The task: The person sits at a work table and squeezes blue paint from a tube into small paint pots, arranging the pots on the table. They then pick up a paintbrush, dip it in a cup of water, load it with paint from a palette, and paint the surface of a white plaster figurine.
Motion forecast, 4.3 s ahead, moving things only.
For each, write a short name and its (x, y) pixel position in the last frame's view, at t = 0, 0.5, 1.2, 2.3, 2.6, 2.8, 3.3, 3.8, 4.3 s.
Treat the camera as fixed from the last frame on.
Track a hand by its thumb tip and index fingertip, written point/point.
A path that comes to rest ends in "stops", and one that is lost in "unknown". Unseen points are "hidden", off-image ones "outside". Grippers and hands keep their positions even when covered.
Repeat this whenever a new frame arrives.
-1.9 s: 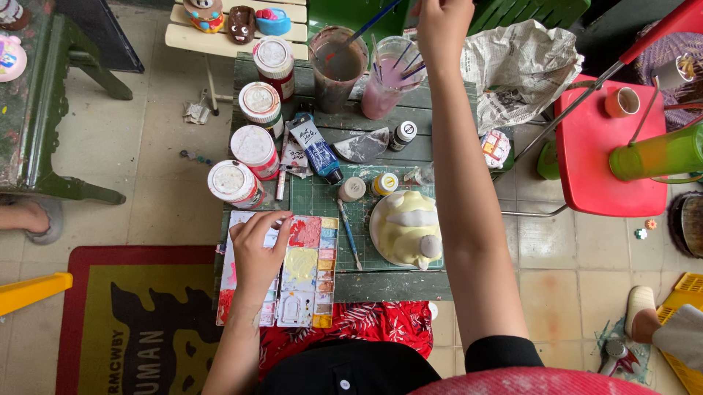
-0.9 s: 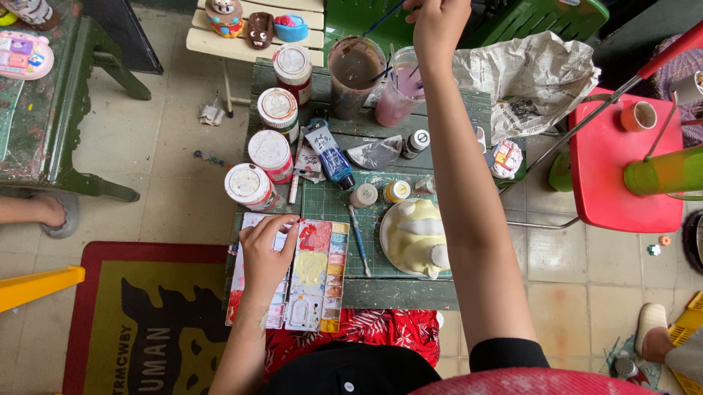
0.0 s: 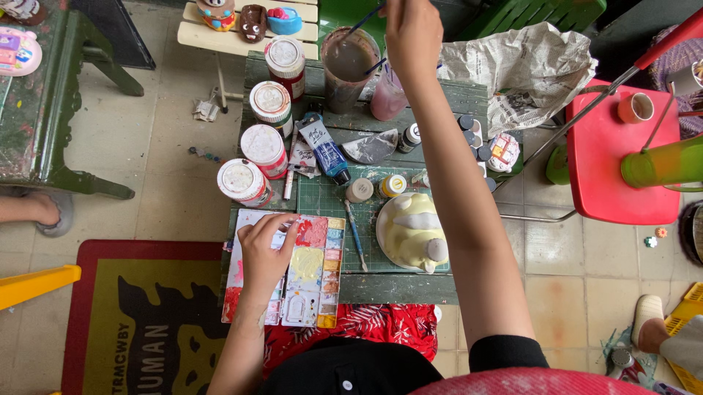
blue-handled paintbrush: (369, 16) (379, 23) (387, 18) hidden hidden hidden (446, 29) (435, 40) (416, 60)
left hand: (296, 226)/(294, 218) (299, 230)/(296, 219) (297, 231)/(293, 221) (327, 214)/(323, 204) (325, 214)/(322, 204) (326, 214)/(322, 205) (321, 215)/(317, 205) (320, 215)/(317, 205) (333, 212)/(330, 203)
right hand: outside/(392, 3) (426, 14)/(430, 24) outside/(426, 18) (392, 70)/(391, 66) (386, 69)/(389, 61) (387, 67)/(390, 61) outside (469, 1)/(470, 4) (434, 39)/(440, 37)

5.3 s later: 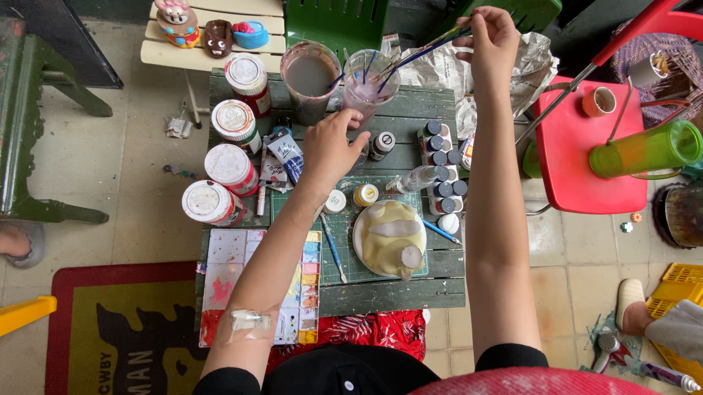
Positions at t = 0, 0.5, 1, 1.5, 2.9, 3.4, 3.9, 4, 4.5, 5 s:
blue-handled paintbrush: (423, 50) (387, 77) (415, 50) hidden (341, 69) (355, 77) (355, 77) (355, 77) hidden hidden
thin dark-handled paintbrush: hidden hidden hidden hidden (417, 59) (423, 60) (426, 70) (428, 67) (442, 190) (331, 263)
left hand: (367, 135)/(358, 118) (367, 128)/(358, 114) (362, 118)/(349, 104) (371, 105)/(363, 85) (315, 38)/(314, 36) (340, 56)/(338, 52) (315, 142)/(309, 120) (298, 182)/(291, 164) (256, 288)/(251, 280) (275, 295)/(267, 284)
right hand: (478, 16)/(475, 14) (397, 49)/(406, 34) (462, 9)/(469, 5) (369, 75)/(376, 67) (454, 33)/(458, 20) (468, 32)/(463, 21) (489, 30)/(474, 34) (494, 31)/(478, 35) (435, 179)/(433, 178) (342, 267)/(333, 263)

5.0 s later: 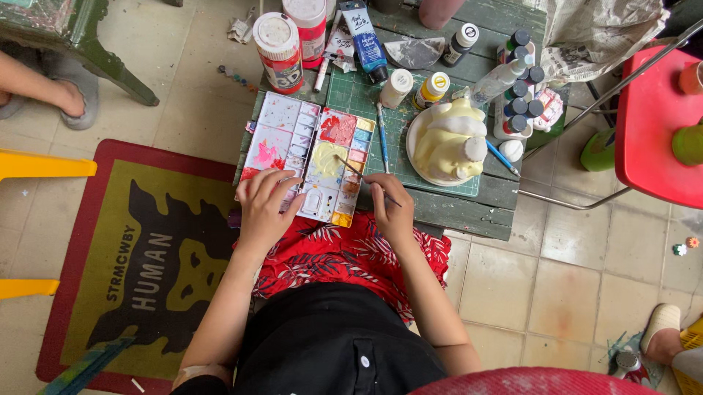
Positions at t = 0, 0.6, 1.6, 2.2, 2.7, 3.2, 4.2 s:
thin dark-handled paintbrush: (366, 179) (365, 186) (374, 168) (357, 182) (451, 219) (507, 210) (507, 190)
left hand: (303, 197)/(298, 183) (303, 201)/(296, 181) (304, 199)/(300, 181) (298, 195)/(295, 179) (345, 193)/(345, 178) (376, 219)/(375, 202) (373, 219)/(372, 203)
right hand: (376, 185)/(369, 179) (367, 193)/(363, 188) (380, 166)/(375, 170) (356, 184)/(355, 180) (458, 218)/(456, 218) (520, 211)/(513, 208) (517, 187)/(508, 186)

